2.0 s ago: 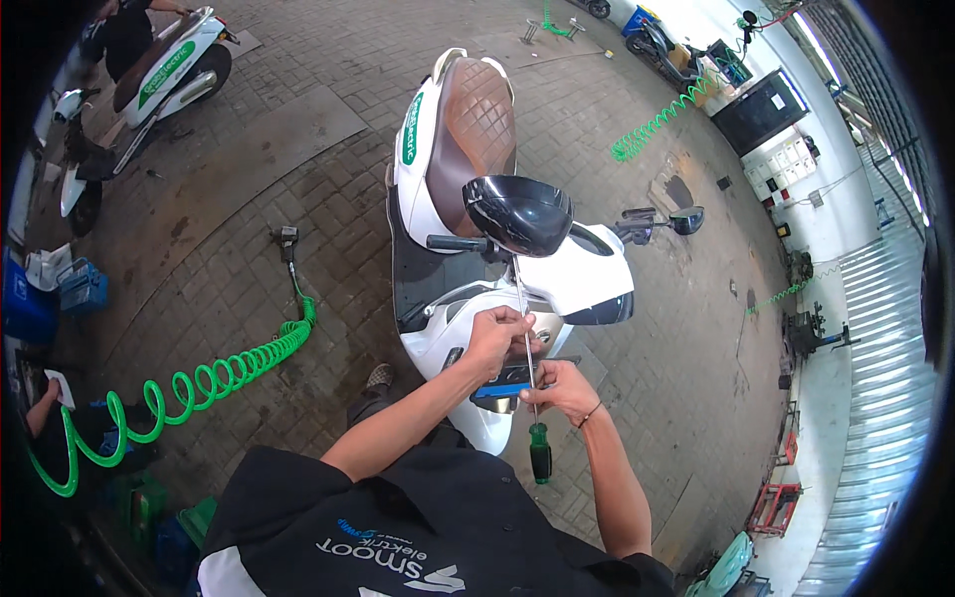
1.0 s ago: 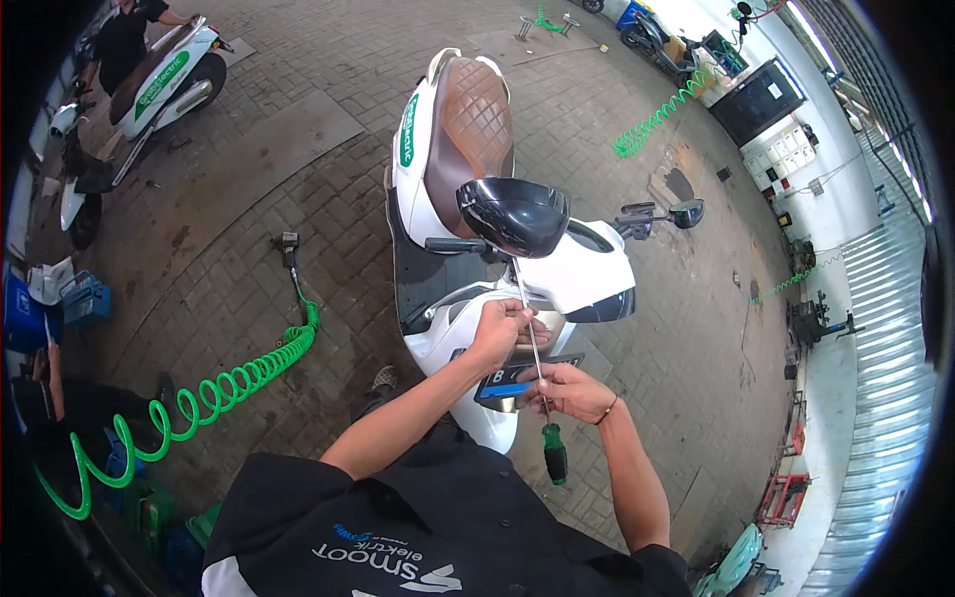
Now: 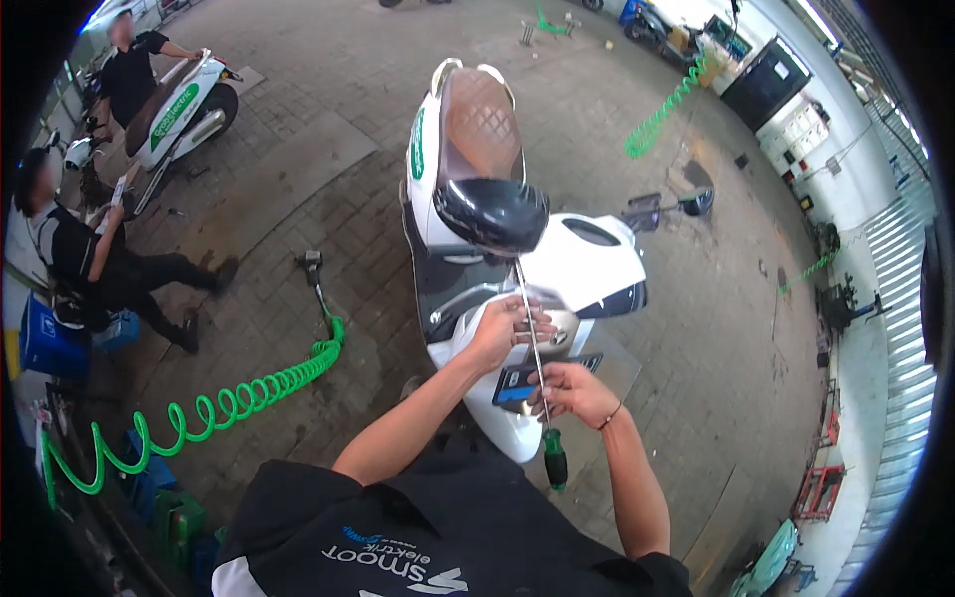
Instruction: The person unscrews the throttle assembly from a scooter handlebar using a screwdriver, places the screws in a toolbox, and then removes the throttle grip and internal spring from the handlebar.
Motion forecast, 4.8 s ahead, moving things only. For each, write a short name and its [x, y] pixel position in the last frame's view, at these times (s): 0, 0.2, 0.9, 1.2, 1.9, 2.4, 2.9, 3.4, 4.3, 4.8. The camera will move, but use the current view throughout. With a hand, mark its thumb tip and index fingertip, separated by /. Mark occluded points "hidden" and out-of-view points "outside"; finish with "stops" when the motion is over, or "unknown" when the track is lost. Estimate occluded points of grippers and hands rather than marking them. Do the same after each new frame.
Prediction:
long screwdriver with green and black handle: [540, 379] [533, 399] [566, 448] [560, 485] [508, 379] [510, 375] [510, 381] [512, 382] stops
left hand: [527, 307]/[537, 306] [525, 324]/[530, 318] [412, 368]/[420, 367] [427, 395]/[432, 397] [493, 298]/[494, 282] [498, 304]/[503, 292] [497, 302]/[496, 283] [514, 312]/[512, 313] stops
right hand: [543, 391]/[530, 385] [534, 416]/[527, 408] [560, 463]/[557, 456] [556, 494]/[551, 490] [507, 385]/[500, 371] [507, 389]/[499, 377] [513, 387]/[498, 379] [507, 387]/[503, 387] [506, 396]/[507, 397] [504, 400]/[507, 403]

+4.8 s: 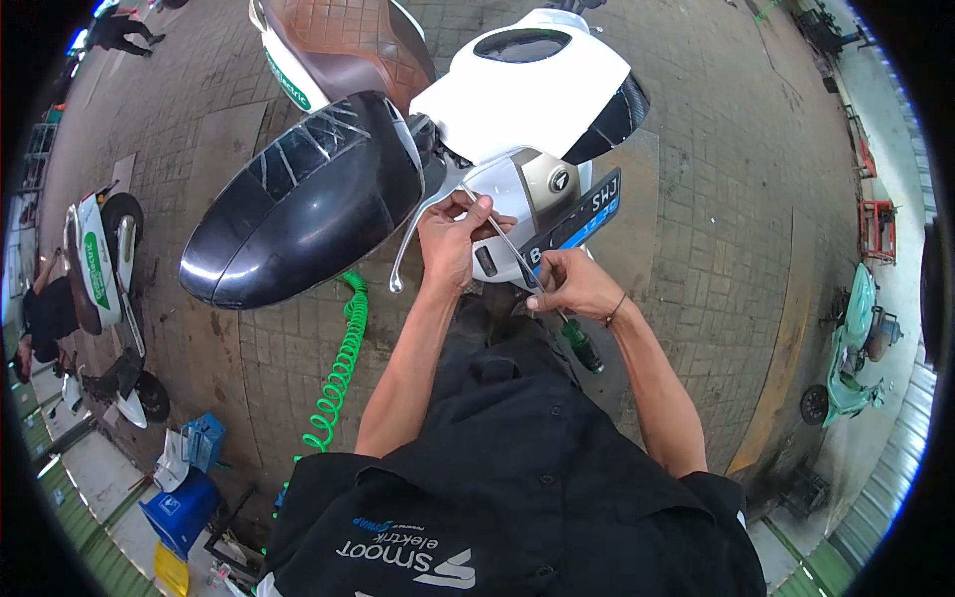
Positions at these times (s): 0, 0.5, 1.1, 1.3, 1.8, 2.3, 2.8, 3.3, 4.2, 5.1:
long screwdriver with green and black handle: [536, 279] [533, 279] [527, 277] [529, 285] [547, 444] [548, 444] [538, 409] [545, 394] [465, 404] [227, 363]
small dark part: hidden hidden hidden hidden hidden hidden hidden [576, 409] [488, 410] [434, 214]
left hand: [485, 199]/[486, 195] [480, 201]/[482, 197] [465, 194]/[477, 186] [432, 175]/[451, 163] [399, 171]/[416, 161] [485, 334]/[487, 330] [543, 405]/[541, 404] [545, 404]/[542, 403] [484, 421]/[483, 413] [222, 352]/[216, 346]
right hand: [533, 294]/[539, 294] [534, 295]/[532, 296] [530, 295]/[529, 290] [536, 315]/[543, 304] [540, 457]/[548, 456] [540, 454]/[540, 449] [524, 429]/[523, 426] [575, 409]/[577, 410] [494, 408]/[491, 403] [426, 216]/[429, 215]

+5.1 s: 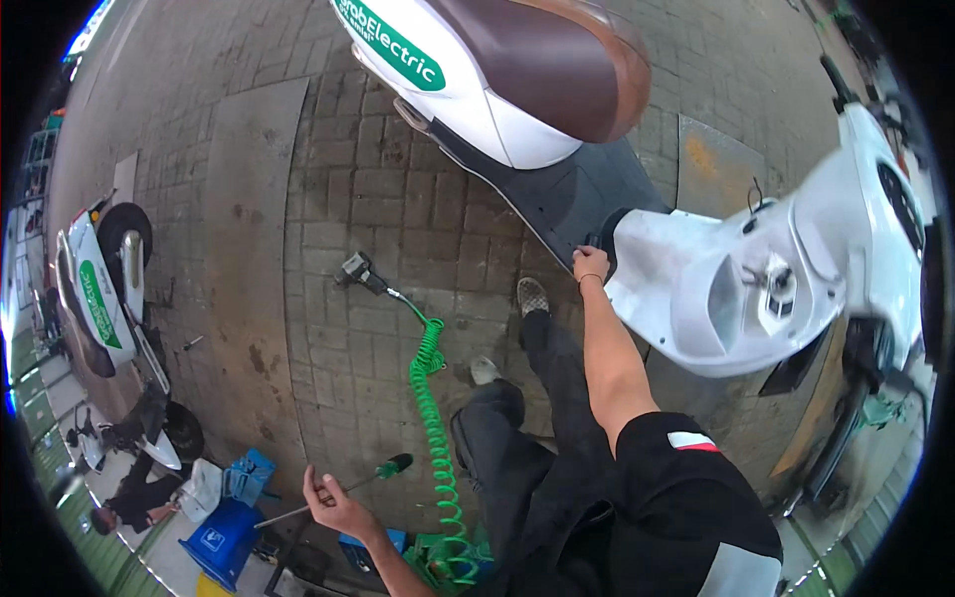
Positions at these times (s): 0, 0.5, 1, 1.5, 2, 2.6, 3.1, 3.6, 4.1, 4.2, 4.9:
long screwdriver with green and black handle: [337, 494] [414, 324] [683, 261] hidden hidden hidden hidden hidden hidden hidden hidden
black throttle switch housing: [865, 340] [865, 340] [865, 340] [865, 340] [864, 341] [863, 339] [868, 355] [859, 387] [842, 415] [845, 420] [847, 433]
left hand: [325, 480]/[311, 469] [425, 301]/[427, 280] [675, 241]/[692, 239] [738, 246]/[720, 240] [843, 300]/[807, 292] [832, 311]/[802, 312] [835, 339]/[808, 330] [817, 364]/[806, 341] [799, 385]/[791, 362] [802, 390]/[794, 366] [808, 411]/[793, 380]
right hand: [573, 252]/[573, 249] [491, 373]/[487, 357] [684, 340]/[712, 315] [803, 427]/[814, 407] [883, 351]/[890, 341] [864, 361]/[881, 350] [864, 370]/[880, 355] [872, 366]/[885, 354] [877, 362]/[889, 351] [877, 363]/[889, 351] [869, 359]/[885, 348]

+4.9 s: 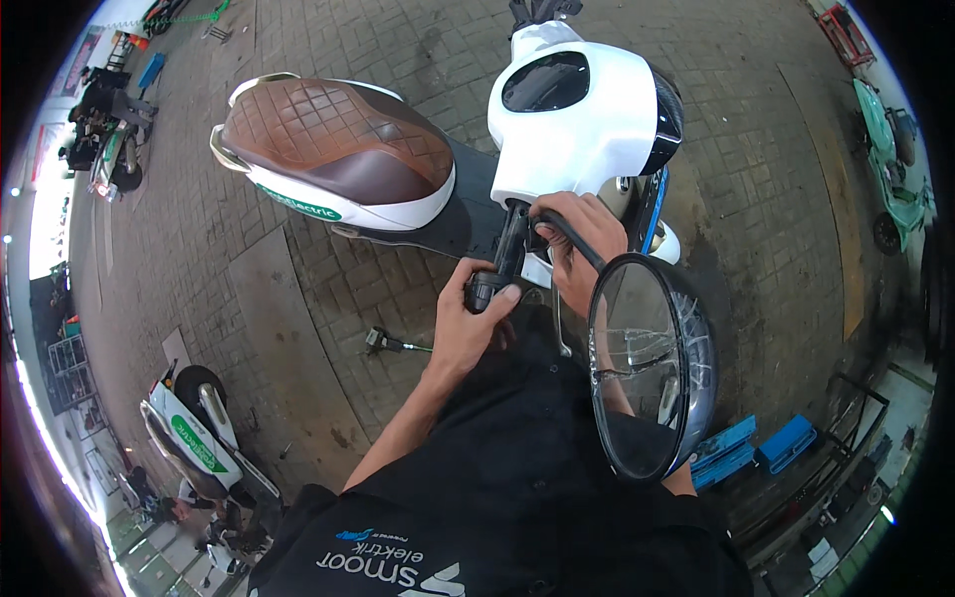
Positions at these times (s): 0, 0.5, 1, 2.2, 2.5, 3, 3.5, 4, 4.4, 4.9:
black throttle switch housing: [485, 293] [483, 305] [482, 311] [471, 316] [449, 304] [428, 270] [423, 257] [431, 284] [430, 298] [452, 289]
black rear-view mirror on brake lever mount: [651, 366] [653, 356] [680, 327] [696, 347] [681, 379] [658, 350] [672, 351] stops
left hand: [509, 289]/[499, 277] [510, 300]/[496, 283] [508, 314]/[489, 284] [467, 311]/[480, 283] [424, 287]/[477, 272] [419, 252]/[472, 277] [426, 289]/[481, 276] [434, 262]/[470, 289] [432, 276]/[464, 254] [425, 278]/[472, 224]
right hand: [544, 225]/[540, 211] [545, 220]/[541, 209] [545, 217]/[543, 207] [556, 224]/[550, 210] [554, 237]/[552, 221] [575, 264]/[583, 249] [623, 328]/[625, 308] [425, 340]/[452, 339] [419, 306]/[442, 308] [427, 290]/[433, 291]

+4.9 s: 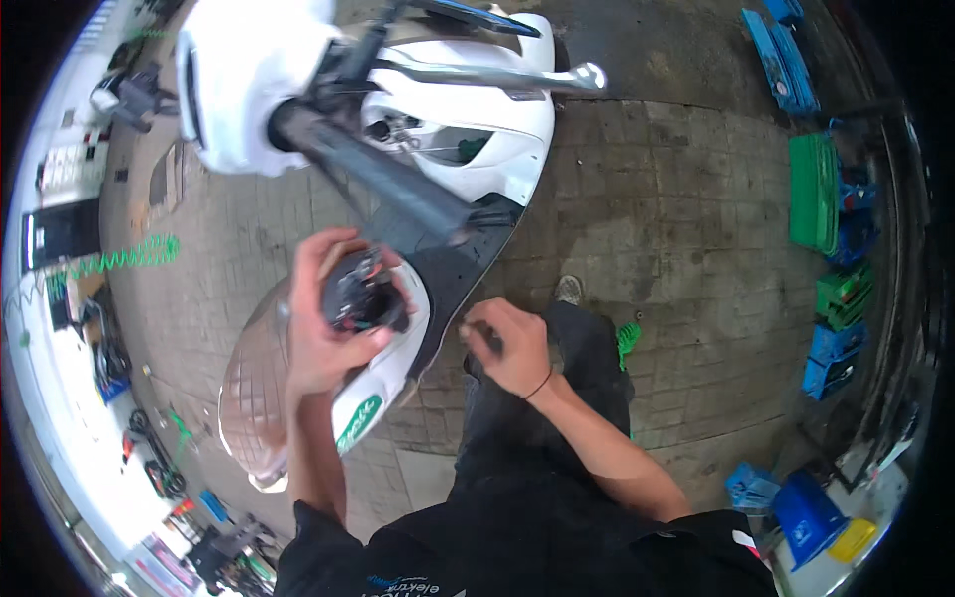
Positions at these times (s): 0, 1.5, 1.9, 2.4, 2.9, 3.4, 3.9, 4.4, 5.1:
black throttle switch housing: [363, 294] hidden [419, 216] [366, 256] [314, 267] [316, 245] [325, 252] [360, 241] [359, 247]
black throttle grip with spring: [489, 218] [655, 386] [548, 342] [480, 338] [450, 397] [449, 392] [433, 379] [455, 353] [427, 369]
right hand: [471, 330]/[474, 322] [678, 373]/[717, 370] [549, 324]/[599, 280] [463, 338]/[506, 266] [446, 399]/[500, 350] [437, 384]/[499, 359] [430, 390]/[466, 330] [466, 355]/[461, 290] [424, 402]/[456, 328]

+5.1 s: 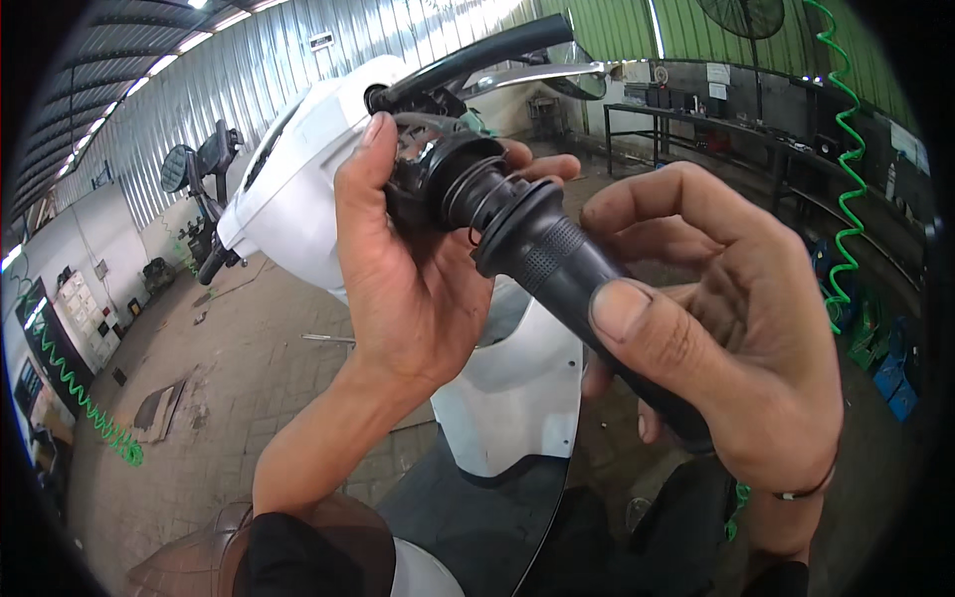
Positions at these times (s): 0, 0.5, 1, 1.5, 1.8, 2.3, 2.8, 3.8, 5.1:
black throttle switch housing: [445, 179] [459, 185] [473, 196] [473, 192] [471, 191] [481, 195] [479, 199] [471, 190] [471, 203]
black throttle grip with spring: [586, 298] [599, 284] [604, 279] [601, 275] [605, 270] [602, 296] [589, 269] [585, 263] [564, 283]
left hand: [351, 129]/[506, 143] [359, 134]/[516, 147] [390, 140]/[501, 142] [427, 142]/[469, 122] [422, 138]/[481, 122] [431, 137]/[488, 130] [446, 143]/[493, 139] [443, 146]/[473, 152] [448, 147]/[489, 145]
right hand: [624, 299]/[602, 213] [619, 344]/[614, 213] [626, 335]/[612, 224] [616, 325]/[601, 218] [610, 329]/[607, 204] [642, 280]/[578, 230] [572, 324]/[573, 244] [603, 298]/[572, 186] [530, 321]/[533, 250]

